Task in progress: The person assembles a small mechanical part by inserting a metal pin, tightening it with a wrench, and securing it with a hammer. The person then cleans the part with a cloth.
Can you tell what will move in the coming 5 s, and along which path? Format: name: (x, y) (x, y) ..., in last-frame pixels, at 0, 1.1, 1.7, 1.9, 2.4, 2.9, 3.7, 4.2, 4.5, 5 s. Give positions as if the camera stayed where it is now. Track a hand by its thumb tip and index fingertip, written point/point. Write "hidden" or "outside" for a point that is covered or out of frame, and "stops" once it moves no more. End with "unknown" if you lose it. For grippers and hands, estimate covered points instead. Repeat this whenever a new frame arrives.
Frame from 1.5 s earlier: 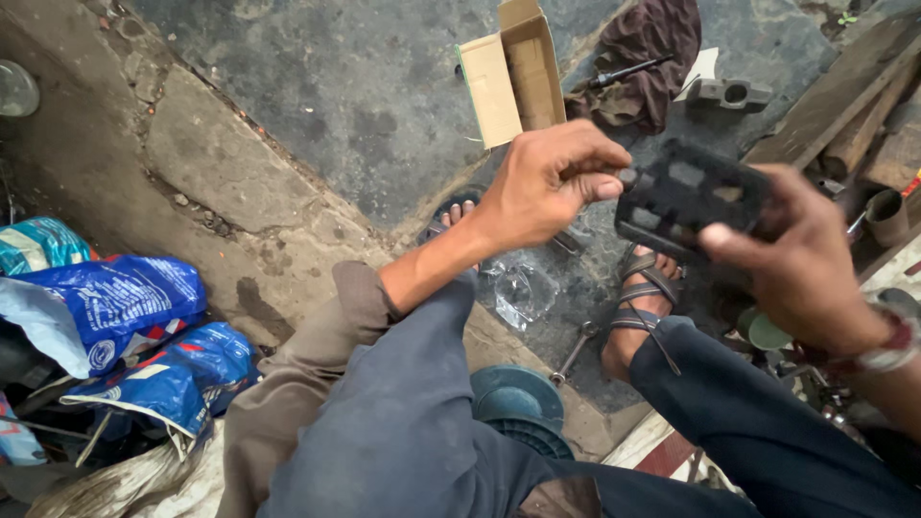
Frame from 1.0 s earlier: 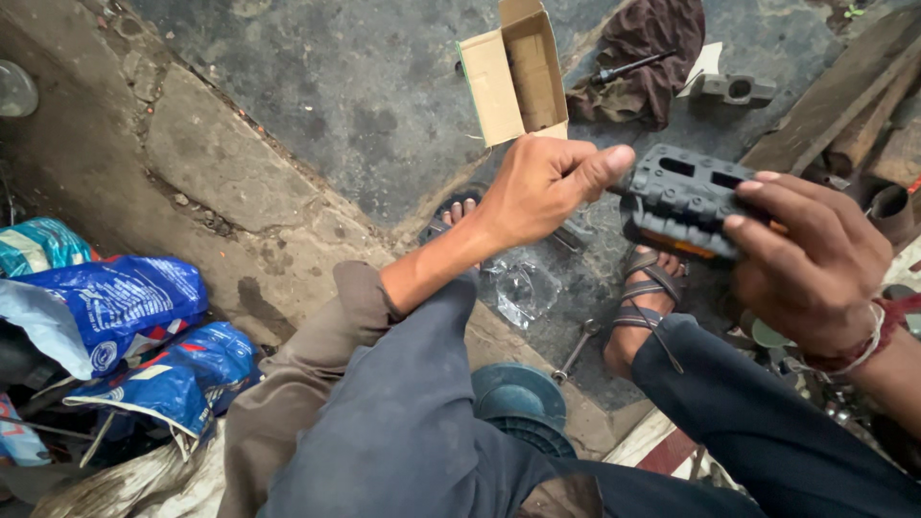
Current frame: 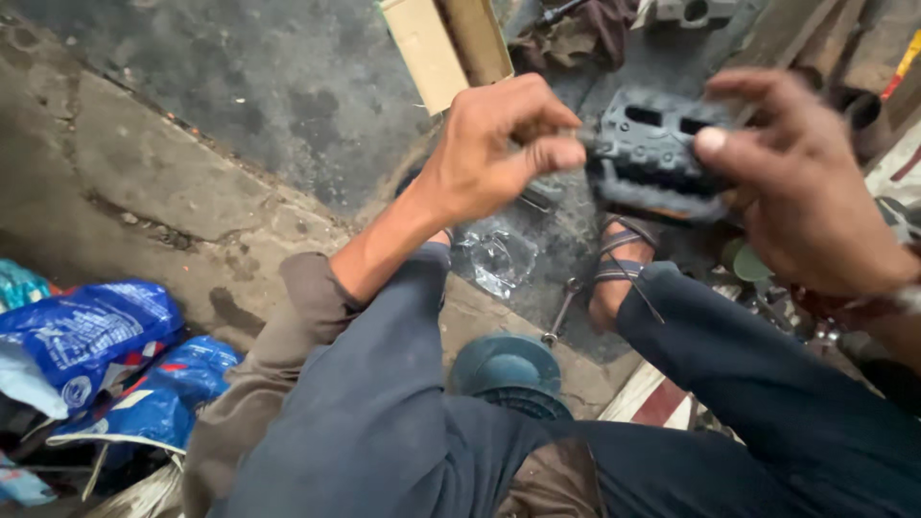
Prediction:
black bicycle pedal: (662, 155) (666, 153) (664, 158) (661, 161) (593, 212) (582, 195) (551, 225) (560, 219) (560, 217) (566, 214)
thin metal rod: hidden hidden hidden hidden hidden hidden (740, 182) (714, 196) (706, 202) (691, 169)
left hand: (575, 152)/(561, 127) (579, 135)/(562, 158) (560, 170)/(559, 149) (568, 133)/(567, 179) (545, 204)/(581, 169) (549, 187)/(569, 156) (547, 225)/(571, 192) (541, 216)/(576, 184) (542, 219)/(574, 183) (554, 248)/(576, 197)
right hand: (708, 141)/(707, 82) (691, 177)/(742, 68) (689, 174)/(735, 78) (688, 183)/(737, 89) (701, 206)/(727, 114) (633, 293)/(624, 272) (712, 204)/(668, 169) (622, 203)/(627, 179) (622, 205)/(622, 187) (610, 171)/(631, 157)

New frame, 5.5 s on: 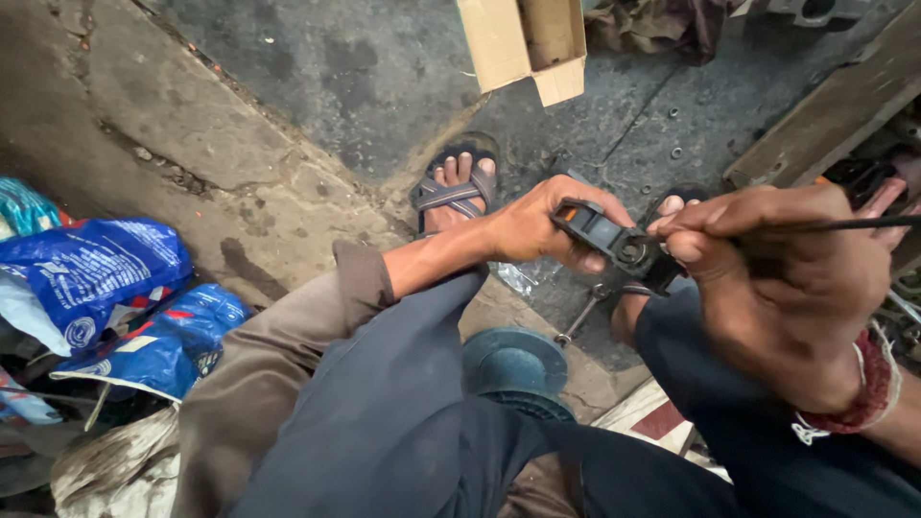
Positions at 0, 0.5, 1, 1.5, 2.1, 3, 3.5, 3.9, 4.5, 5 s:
black bicycle pedal: (613, 242) (608, 250) (607, 246) (607, 251) (608, 253) (601, 258) (598, 258) (598, 246) (620, 225) (633, 221)
thin metal rod: (806, 227) (788, 224) (762, 188) (778, 228) (797, 278) (807, 353) (791, 302) (819, 238) (702, 275) (715, 271)
left hand: (597, 273)/(630, 238) (592, 280)/(626, 245) (591, 276)/(626, 245) (589, 278)/(625, 246) (590, 284)/(636, 246) (596, 280)/(636, 250) (604, 260)/(631, 247) (580, 259)/(619, 229) (580, 216)/(612, 193) (587, 225)/(595, 206)
right hand: (688, 224)/(728, 210) (662, 225)/(698, 222) (651, 239)/(678, 225) (660, 244)/(676, 223) (690, 257)/(720, 239) (696, 354)/(693, 296) (650, 288)/(687, 285) (706, 286)/(741, 223) (650, 256)/(677, 217) (654, 247)/(688, 212)

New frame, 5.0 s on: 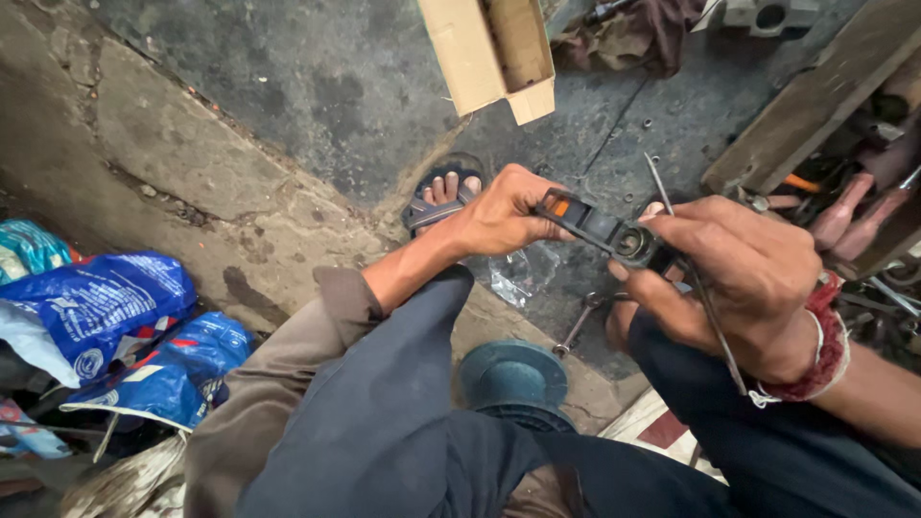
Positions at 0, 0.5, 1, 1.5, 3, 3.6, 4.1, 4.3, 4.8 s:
black bicycle pedal: (607, 233) (594, 151) (481, 110) (475, 119) (530, 225) (553, 254) (497, 213) (492, 198) (529, 211)
thin metal rod: (696, 276) (596, 242) stops
small metal washer: (656, 158) (656, 158) (656, 158) hidden hidden (641, 226) hidden hidden hidden
left hand: (569, 238)/(575, 219) (535, 165)/(563, 154) (444, 127)/(458, 116) (443, 135)/(460, 139) (503, 207)/(539, 206) (521, 229)/(558, 226) (468, 179)/(500, 159) (462, 174)/(501, 160) (493, 199)/(534, 185)
right hand: (622, 258)/(651, 224) (686, 179)/(709, 111) (599, 237)/(574, 208) (661, 162)/(662, 159) (654, 176)/(655, 163) (647, 231)/(642, 216) (647, 262)/(641, 246) (643, 259)/(637, 242) (644, 247)/(637, 222)

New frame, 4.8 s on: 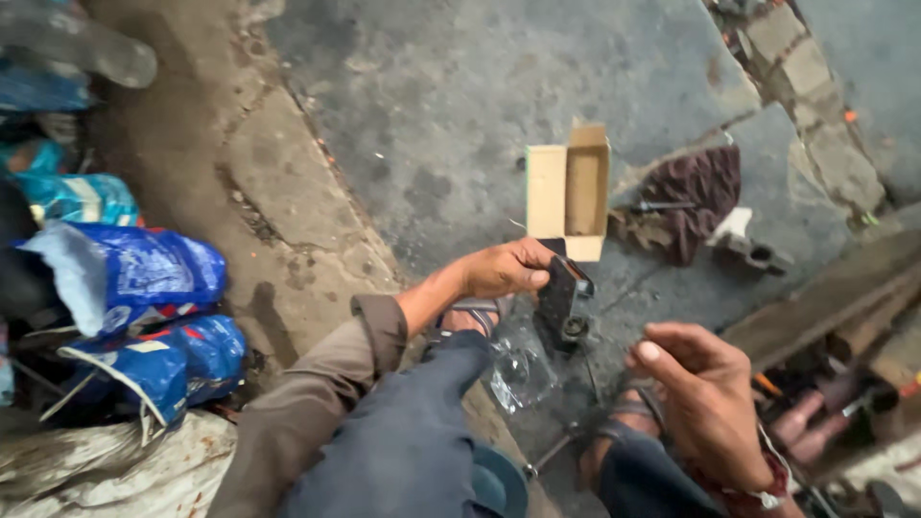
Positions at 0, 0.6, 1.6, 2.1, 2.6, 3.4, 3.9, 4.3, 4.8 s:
black bicycle pedal: (564, 302) (571, 318) (585, 312) (591, 313) (595, 314) (593, 312) (572, 278) stops
small metal washer: hidden (617, 340) (629, 318) (633, 319) (639, 319) hidden hidden hidden hidden
small metal nut: (659, 283) (659, 283) (659, 283) (659, 283) (659, 283) (659, 283) (659, 283) (661, 292) (664, 306)
left hand: (542, 281)/(571, 286) (555, 289)/(573, 303) (560, 290)/(581, 299) (566, 291)/(586, 298) (568, 295)/(584, 301) (567, 295)/(584, 299) (546, 260)/(565, 267) stops
right hand: (649, 354)/(647, 335) (621, 360)/(621, 337) (632, 338)/(630, 323) (637, 333)/(662, 303) (641, 329)/(675, 297) (638, 331)/(654, 318) (684, 301)/(689, 290) (651, 297)/(655, 294) (656, 310)/(662, 297)

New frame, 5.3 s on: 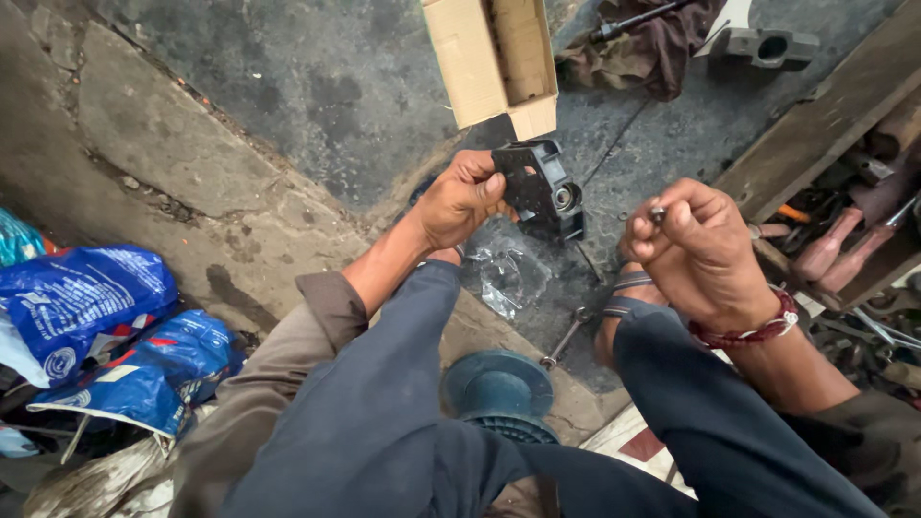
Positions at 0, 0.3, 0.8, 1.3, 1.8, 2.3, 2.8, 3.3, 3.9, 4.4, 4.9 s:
black bicycle pedal: (540, 190) (551, 200) (558, 207) (559, 215) (565, 220) (568, 224) (568, 220) (566, 221) (565, 223) (561, 231) (567, 225)
small metal nut: (656, 214) (661, 224) (651, 229) (624, 223) (627, 227) (612, 238) (608, 233) (605, 237) (613, 241) hidden hidden
left hand: (499, 177)/(528, 173) (513, 184)/(541, 183) (518, 192)/(546, 190) (519, 198)/(550, 199) (524, 204)/(555, 201) (531, 210)/(558, 201) (530, 204)/(556, 202) (527, 205)/(554, 201) (527, 209)/(550, 202) (529, 214)/(542, 214) (529, 213)/(543, 208)
right hand: (682, 208)/(665, 214) (686, 225)/(675, 227) (664, 234)/(659, 229) (627, 245)/(629, 236) (631, 236)/(637, 231) (621, 251)/(621, 233) (618, 250)/(616, 230) (614, 252)/(612, 236) (618, 251)/(620, 241) (628, 268)/(615, 244) (614, 250)/(622, 247)

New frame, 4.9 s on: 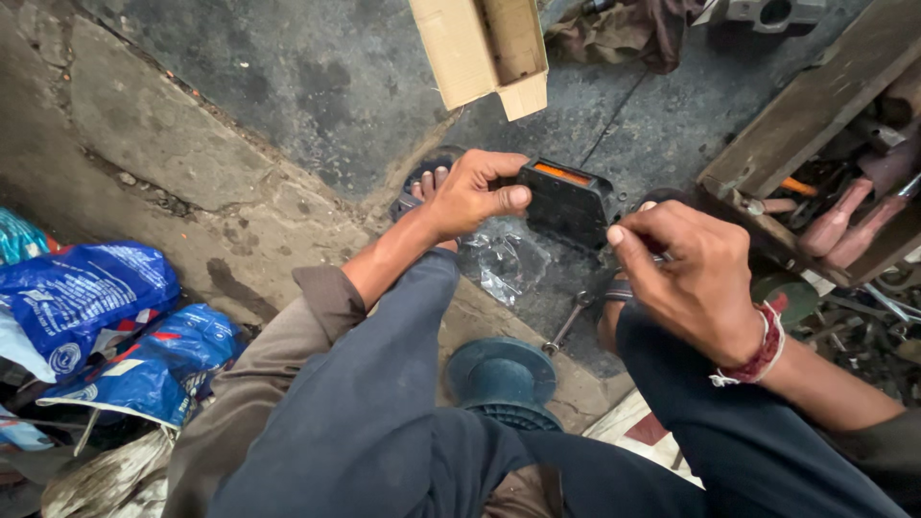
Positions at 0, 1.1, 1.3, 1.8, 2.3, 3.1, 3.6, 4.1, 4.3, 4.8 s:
black bicycle pedal: (567, 206) (567, 200) (562, 198) (568, 203) (568, 201) (568, 189) (575, 193) (535, 141) (504, 103) (480, 64)
left hand: (526, 194)/(541, 189) (527, 197)/(541, 187) (526, 190)/(545, 188) (532, 195)/(546, 187) (531, 193)/(546, 189) (532, 183)/(547, 174) (537, 186)/(553, 182) (498, 133)/(523, 113) (456, 111)/(470, 115) (454, 67)/(469, 81)
right hand: (615, 231)/(623, 227) (628, 216)/(638, 218) (644, 221)/(649, 213) (631, 236)/(625, 224) (637, 236)/(629, 223) (636, 221)/(634, 209) (638, 222)/(644, 211) (863, 228)/(901, 226) (800, 309)/(825, 315) (682, 339)/(693, 349)

